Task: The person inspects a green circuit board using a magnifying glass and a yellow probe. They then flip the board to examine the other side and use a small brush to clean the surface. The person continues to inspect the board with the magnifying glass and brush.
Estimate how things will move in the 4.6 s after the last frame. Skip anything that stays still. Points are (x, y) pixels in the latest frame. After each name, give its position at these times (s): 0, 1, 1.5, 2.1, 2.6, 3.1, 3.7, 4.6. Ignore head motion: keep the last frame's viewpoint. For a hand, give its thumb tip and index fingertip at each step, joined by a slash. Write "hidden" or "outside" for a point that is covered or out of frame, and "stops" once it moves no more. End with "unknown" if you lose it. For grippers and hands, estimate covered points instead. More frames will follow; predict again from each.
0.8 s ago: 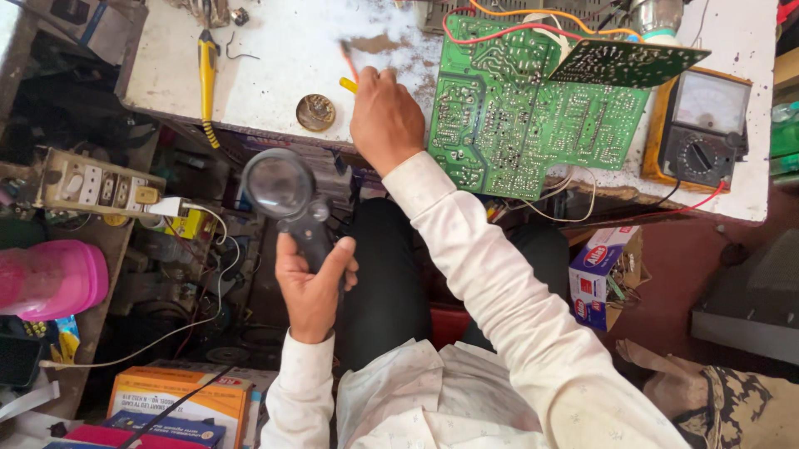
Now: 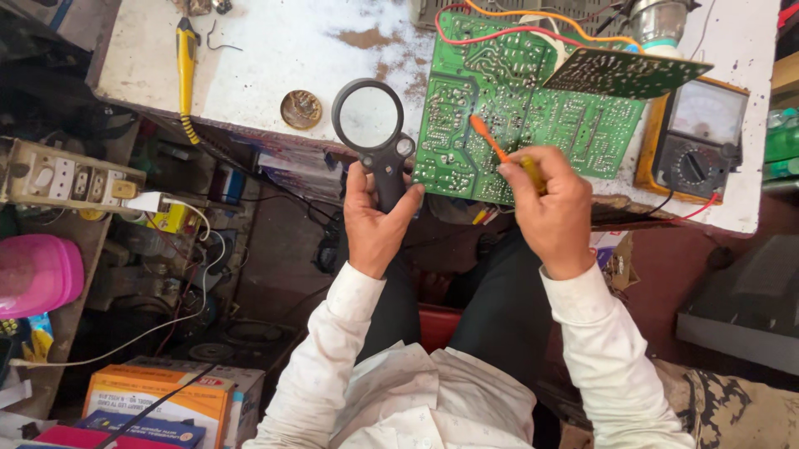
orange toothbrush: (497, 148) (509, 142) (480, 160) (494, 160) (500, 199) (518, 190) (520, 163) (493, 144)
yellow-handled probe: (532, 172) (539, 171) (504, 194) (522, 191) (526, 232) (542, 226) (542, 199) (515, 177)
right hand: (517, 159)/(527, 156) (514, 150)/(536, 172) (503, 161)/(521, 177) (505, 167)/(523, 181) (524, 198)/(542, 216) (535, 203)/(553, 222) (534, 177)/(548, 191) (508, 151)/(527, 167)

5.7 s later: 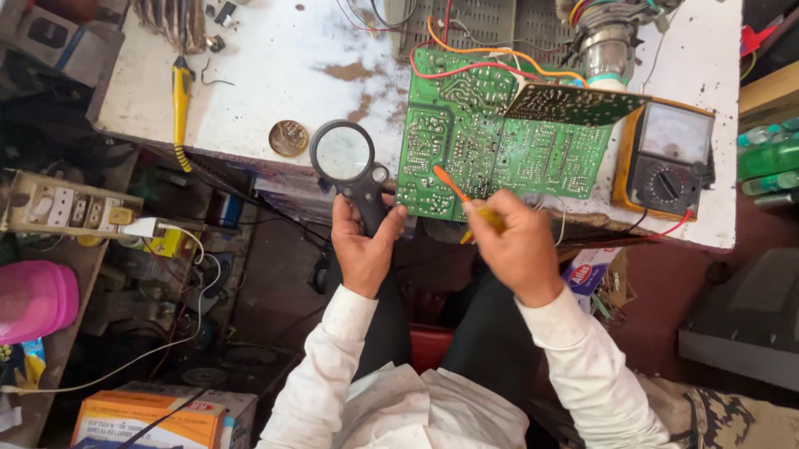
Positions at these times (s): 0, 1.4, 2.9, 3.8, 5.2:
orange toothbrush: (459, 193) (495, 152) (459, 211) (470, 177) (462, 246)
yellow-handled probe: (491, 218) (520, 182) (482, 245) (485, 213) (497, 270)
right hand: (481, 194)/(496, 205) (486, 177)/(506, 200) (473, 207)/(494, 228) (473, 197)/(489, 211) (474, 250)/(488, 262)

